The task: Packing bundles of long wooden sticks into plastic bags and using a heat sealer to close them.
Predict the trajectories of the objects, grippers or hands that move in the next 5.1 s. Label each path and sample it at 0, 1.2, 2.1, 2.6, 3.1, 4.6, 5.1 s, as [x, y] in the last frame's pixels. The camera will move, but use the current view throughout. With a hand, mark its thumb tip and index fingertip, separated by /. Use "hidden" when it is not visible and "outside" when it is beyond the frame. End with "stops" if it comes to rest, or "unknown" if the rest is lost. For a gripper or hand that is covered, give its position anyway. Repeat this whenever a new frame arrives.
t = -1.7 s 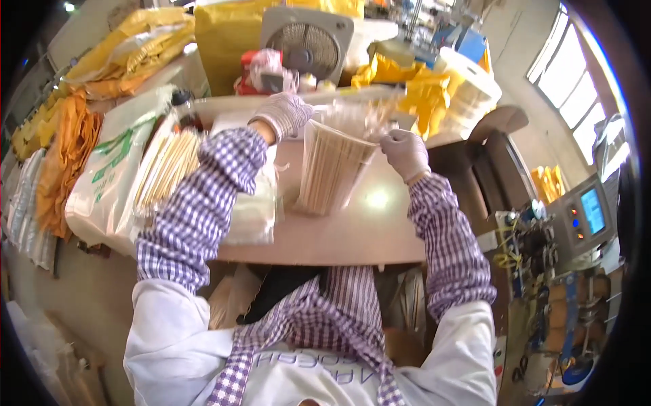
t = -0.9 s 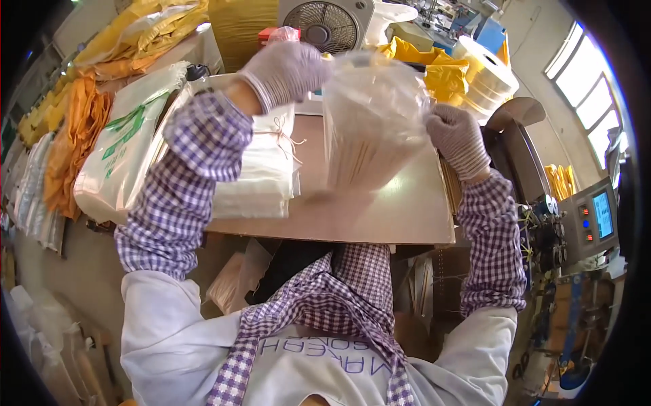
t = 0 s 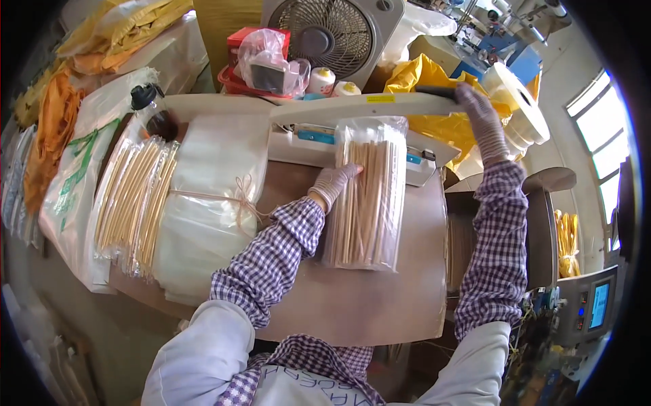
clear bag filled with wooden sticks: [366, 198] [353, 231] [353, 231] [353, 231] [353, 231] [328, 242] [67, 327]
large translucent plastic sack with green print: [204, 344] [204, 344] [188, 354] [160, 356] [133, 348] [136, 322] [138, 336]
left hand: [362, 170]/[358, 170] [208, 381]/[199, 373] [184, 392]/[182, 393] [129, 381]/[125, 382] [86, 349]/[83, 348] [100, 368]/[96, 366] [105, 361]/[94, 349]
right hand: [453, 98]/[451, 90] [416, 128]/[435, 105] [207, 379]/[192, 366] [203, 348]/[199, 347] [151, 343]/[145, 341] [363, 213]/[362, 212] [96, 278]/[92, 278]

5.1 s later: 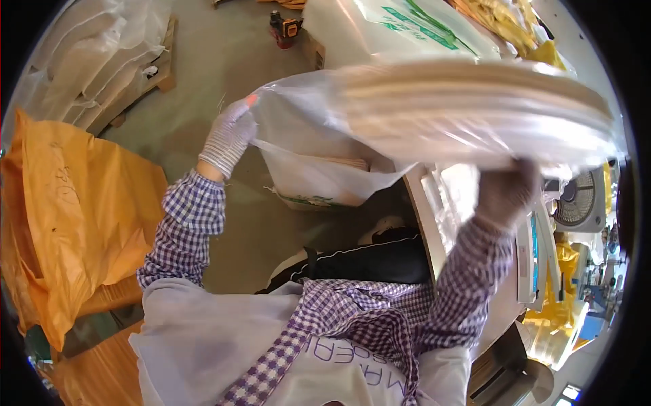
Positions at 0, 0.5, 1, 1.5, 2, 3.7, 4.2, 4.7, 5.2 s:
large translucent plastic sack with green print: [320, 157] [303, 159] [330, 143] [454, 202] stops
thick bundle of wooden sticks: hidden hidden hidden hidden [471, 356] [441, 332] [436, 332] stops
left hand: [253, 122]/[255, 100] [252, 124]/[262, 104] [285, 49]/[284, 38] [486, 306]/[500, 300] [479, 351]/[494, 333] [491, 236]/[496, 227] [453, 209]/[468, 201] [452, 230]/[467, 213] [455, 219]/[460, 208]
right hand: [524, 166]/[520, 159] [326, 151]/[316, 144] [423, 194]/[420, 178] [486, 330]/[511, 329] [478, 359]/[475, 369] [478, 312]/[472, 299] stops

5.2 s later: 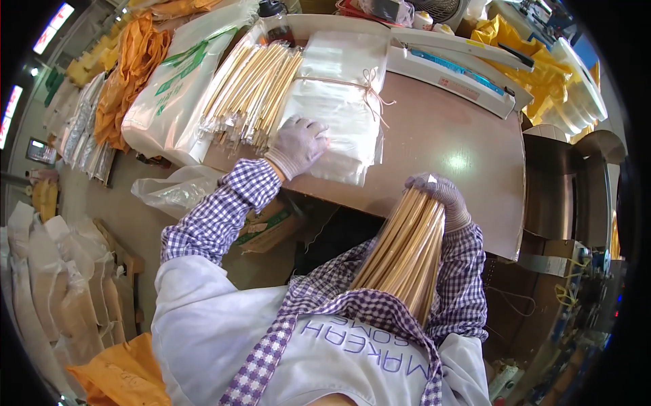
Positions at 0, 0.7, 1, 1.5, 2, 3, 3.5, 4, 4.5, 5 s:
thick bundle of wooden sticks: [404, 249] [399, 252] [410, 259] [401, 244] [406, 194] [415, 161] [424, 148] stops
clear plastic packing bag: [334, 117] [388, 146] [392, 143] [411, 201] [413, 158] [404, 135] [412, 131] stops
thin bundle of wooden sticks: hidden hidden hidden hidden hidden [523, 202] [519, 190] [488, 175] [482, 181] [491, 146]
left hand: [326, 148]/[322, 136] [383, 160]/[381, 166] [408, 162]/[404, 162] [394, 271]/[401, 264] [410, 211]/[412, 204] [414, 185]/[415, 169] [496, 174]/[485, 159] [506, 169]/[498, 170] [480, 165]/[464, 142] [497, 143]/[483, 141]
right hand: [432, 187]/[417, 181] [415, 182]/[405, 183] [453, 209]/[428, 189] [421, 251]/[413, 233] [434, 248]/[427, 238] [538, 174]/[545, 173] [515, 173]/[513, 173] [488, 175]/[497, 173] [509, 183]/[524, 182] [489, 154]/[504, 145]

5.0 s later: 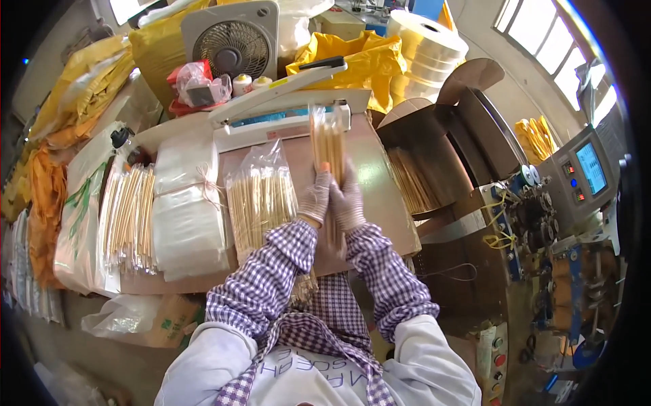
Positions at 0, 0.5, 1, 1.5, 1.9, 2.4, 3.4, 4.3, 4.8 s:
heat sealer with black-handled lever: [277, 91] [277, 91] [277, 91] [277, 91] [277, 91] [277, 91] [277, 91] [270, 101] [271, 104]
thick bundle of wooden sticks: [264, 208] [264, 208] [260, 217] [280, 265] [274, 282] [267, 194] [262, 206] [288, 158] [293, 161]
clear plastic packing bag: [262, 195] [262, 195] [262, 197] [284, 249] [274, 267] [274, 192] [265, 180] [289, 157] [293, 159]
thin bundle of wooden sticks: [330, 167] [352, 235] [310, 308] [293, 300] [291, 307] [263, 178] hidden hidden hidden
left hand: [329, 164]/[326, 165] [358, 247]/[367, 228] [270, 246]/[261, 232] [279, 321]/[274, 304] [279, 345]/[271, 342] [197, 155]/[193, 152] [184, 154]/[177, 120] [277, 136]/[280, 138] [278, 138]/[279, 142]
right hand: [329, 178]/[343, 158] [353, 217]/[394, 159] [299, 251]/[293, 250] [331, 306]/[332, 290] [325, 313]/[328, 307] [289, 139]/[287, 137] [307, 103]/[302, 100] [341, 91]/[335, 70] [335, 107]/[333, 84]

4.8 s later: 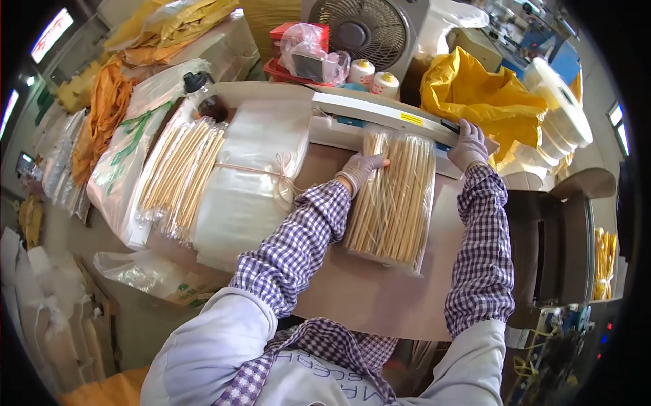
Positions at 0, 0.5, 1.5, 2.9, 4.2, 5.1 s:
large translucent plastic sack with green print: [158, 278] [158, 278] [161, 278] [133, 285] stops
thick bundle of wooden sticks: [395, 198] [374, 204] [241, 206] hidden hidden hidden
clear plastic packing bag: [395, 195] [374, 204] [241, 206] hidden hidden hidden
left hand: [387, 160]/[385, 161] [283, 253]/[281, 241] [128, 270]/[132, 278] [113, 285]/[116, 276] [145, 278]/[115, 265] unknown
right hand: [457, 150]/[464, 122] [456, 133]/[461, 111] [256, 213]/[250, 202] [186, 246]/[180, 229] [408, 243]/[431, 225] [412, 241]/[433, 224]

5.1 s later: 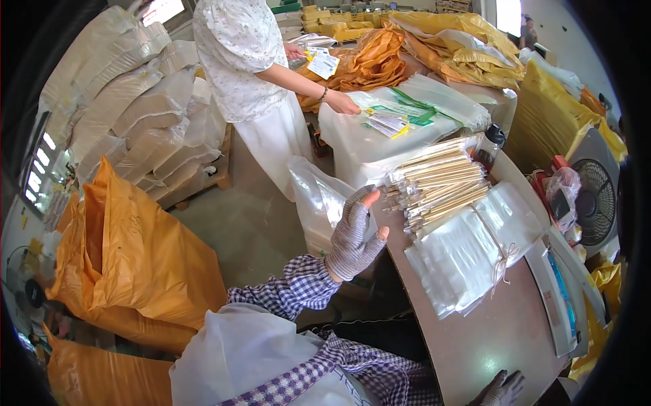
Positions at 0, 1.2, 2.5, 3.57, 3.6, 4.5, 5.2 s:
thick bundle of wooden sticks: hidden outside hidden hidden hidden outside [533, 388]
right hand: [505, 372]/[522, 373] outside [531, 393]/[541, 398] [493, 402]/outside [493, 400]/outside unknown

